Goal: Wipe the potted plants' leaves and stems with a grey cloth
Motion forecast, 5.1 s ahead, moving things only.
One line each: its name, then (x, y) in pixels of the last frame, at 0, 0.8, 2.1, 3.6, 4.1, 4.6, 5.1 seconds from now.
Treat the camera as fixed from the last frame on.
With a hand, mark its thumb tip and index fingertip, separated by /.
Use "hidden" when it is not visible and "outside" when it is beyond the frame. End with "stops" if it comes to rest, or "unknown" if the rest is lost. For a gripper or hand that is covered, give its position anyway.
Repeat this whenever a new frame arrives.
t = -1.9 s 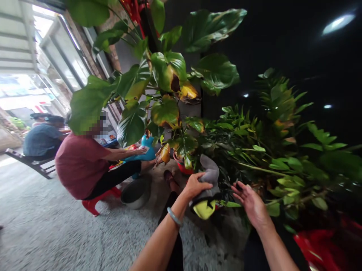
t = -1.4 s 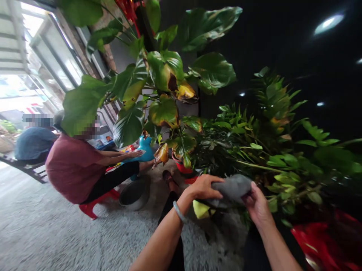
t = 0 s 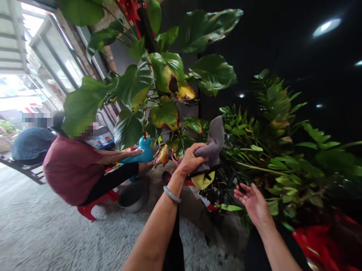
grey and yellow cloth: (210, 153) (222, 189) (183, 143) (189, 176) (195, 186) (184, 166) (206, 185)
left hand: (209, 161)/(209, 149) (211, 190)/(222, 180) (178, 146)/(178, 134) (187, 176)/(192, 166) (192, 184)/(199, 176) (179, 163)/(178, 154) (205, 188)/(200, 171)
right hand: (250, 183)/(243, 186) (253, 184)/(245, 188) (247, 182)/(239, 185) (248, 186)/(242, 187) (244, 186)/(240, 187) (232, 192)/(234, 187) (205, 209)/(208, 206)

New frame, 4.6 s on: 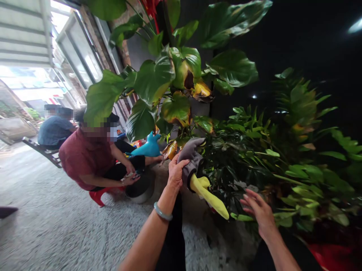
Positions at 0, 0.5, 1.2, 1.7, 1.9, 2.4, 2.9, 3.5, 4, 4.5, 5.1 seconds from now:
grey and yellow cloth: (192, 164) (215, 185) (219, 189) (216, 178) (227, 146) (239, 149) (238, 153) (238, 144) (237, 145) (233, 151) (232, 154)
left hand: (189, 160)/(187, 151) (213, 188)/(208, 171) (215, 194)/(218, 196) (215, 176)/(212, 173) (227, 149)/(224, 149) (236, 149)/(230, 134) (235, 156)/(235, 149) (234, 152)/(233, 140) (234, 151)/(233, 145) (229, 160)/(230, 148) (228, 168)/(227, 154)
right hand: (242, 196)/(244, 191) (212, 209)/(215, 206) (227, 206)/(224, 202) (253, 181)/(254, 178) (255, 180)/(253, 175) (262, 189)/(256, 185) (250, 190)/(250, 192) (263, 187)/(250, 187) (269, 187)/(254, 188) (267, 187)/(253, 187) (260, 186)/(251, 189)

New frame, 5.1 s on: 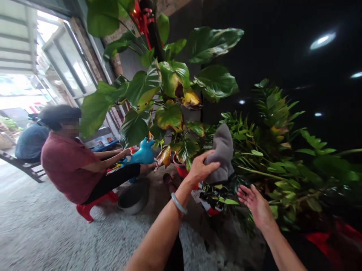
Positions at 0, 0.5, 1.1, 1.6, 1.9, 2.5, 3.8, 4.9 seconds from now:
grey and yellow cloth: (222, 157) (219, 154) (205, 157) (196, 146) (206, 189) (215, 173) (203, 156) (206, 158)
left hand: (219, 169)/(218, 157) (215, 165)/(214, 153) (203, 166)/(201, 156) (196, 155)/(193, 146) (203, 187)/(204, 180) (209, 172)/(211, 162) (202, 162)/(200, 154) (205, 164)/(203, 156)
right hand: (248, 184)/(240, 188) (244, 185)/(238, 188) (239, 187)/(235, 187) (238, 185)/(235, 188) (240, 187)/(237, 190) (243, 186)/(238, 189) (248, 185)/(242, 190) (242, 185)/(237, 188)

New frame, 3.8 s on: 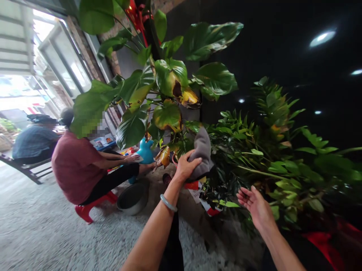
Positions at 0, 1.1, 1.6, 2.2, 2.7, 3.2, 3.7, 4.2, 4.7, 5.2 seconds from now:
grey and yellow cloth: (203, 156) (205, 157) (224, 162) (191, 156) (185, 146) (188, 149) (191, 155) (195, 188) (186, 156) (192, 178)
left hand: (201, 162)/(199, 154) (204, 164)/(202, 156) (223, 170)/(222, 159) (190, 160)/(188, 153) (185, 155)/(182, 147) (188, 150)/(185, 142) (190, 154)/(188, 147) (195, 186)/(197, 180) (183, 156)/(182, 149) (190, 174)/(190, 167)
right hand: (248, 185)/(242, 190) (242, 185)/(237, 188) (246, 185)/(241, 189) (247, 187)/(241, 190) (245, 187)/(240, 191) (243, 188)/(239, 191) (243, 188)/(241, 191) (240, 191)/(240, 192) (236, 195)/(239, 192) (239, 196)/(239, 193)

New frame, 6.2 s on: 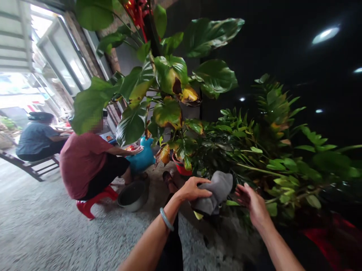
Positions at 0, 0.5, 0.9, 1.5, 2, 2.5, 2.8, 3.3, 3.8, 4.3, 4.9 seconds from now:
grey and yellow cloth: (214, 193) (217, 201) (216, 165) (222, 178) (212, 167) (215, 172) (210, 185) (203, 194) (198, 185) (192, 167) (192, 174)
left hand: (211, 190)/(211, 181) (217, 200)/(219, 190) (214, 170)/(214, 161) (218, 182)/(219, 172) (209, 174)/(209, 164) (210, 177)/(211, 167) (206, 184)/(208, 175) (200, 188)/(202, 181) (198, 184)/(199, 176) (189, 165)/(189, 160) (191, 171)/(191, 166)
right hand: (243, 184)/(239, 187) (246, 185)/(241, 188) (239, 188)/(242, 188) (233, 197)/(234, 191) (234, 195)/(236, 191) unknown

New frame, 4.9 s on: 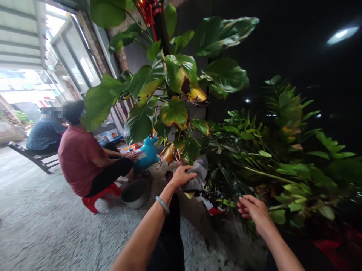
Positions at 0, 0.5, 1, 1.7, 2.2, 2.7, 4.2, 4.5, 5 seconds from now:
grey and yellow cloth: (197, 175) (196, 171) (200, 194) (202, 168) (210, 165) (218, 158) (231, 176) (222, 197) (223, 196)
left hand: (196, 172)/(195, 167) (194, 170)/(194, 165) (203, 192)/(203, 186) (200, 166)/(198, 159) (207, 162)/(207, 157) (214, 161)/(213, 154) (226, 170)/(225, 162) (223, 192)/(221, 187) (226, 193)/(225, 187)
right hand: (239, 198)/(240, 199) (237, 198)/(241, 200) (238, 198)/(241, 202) (240, 192)/(244, 195) (241, 187)/(246, 189) (254, 183)/(260, 186) (241, 192)/(244, 193) stops

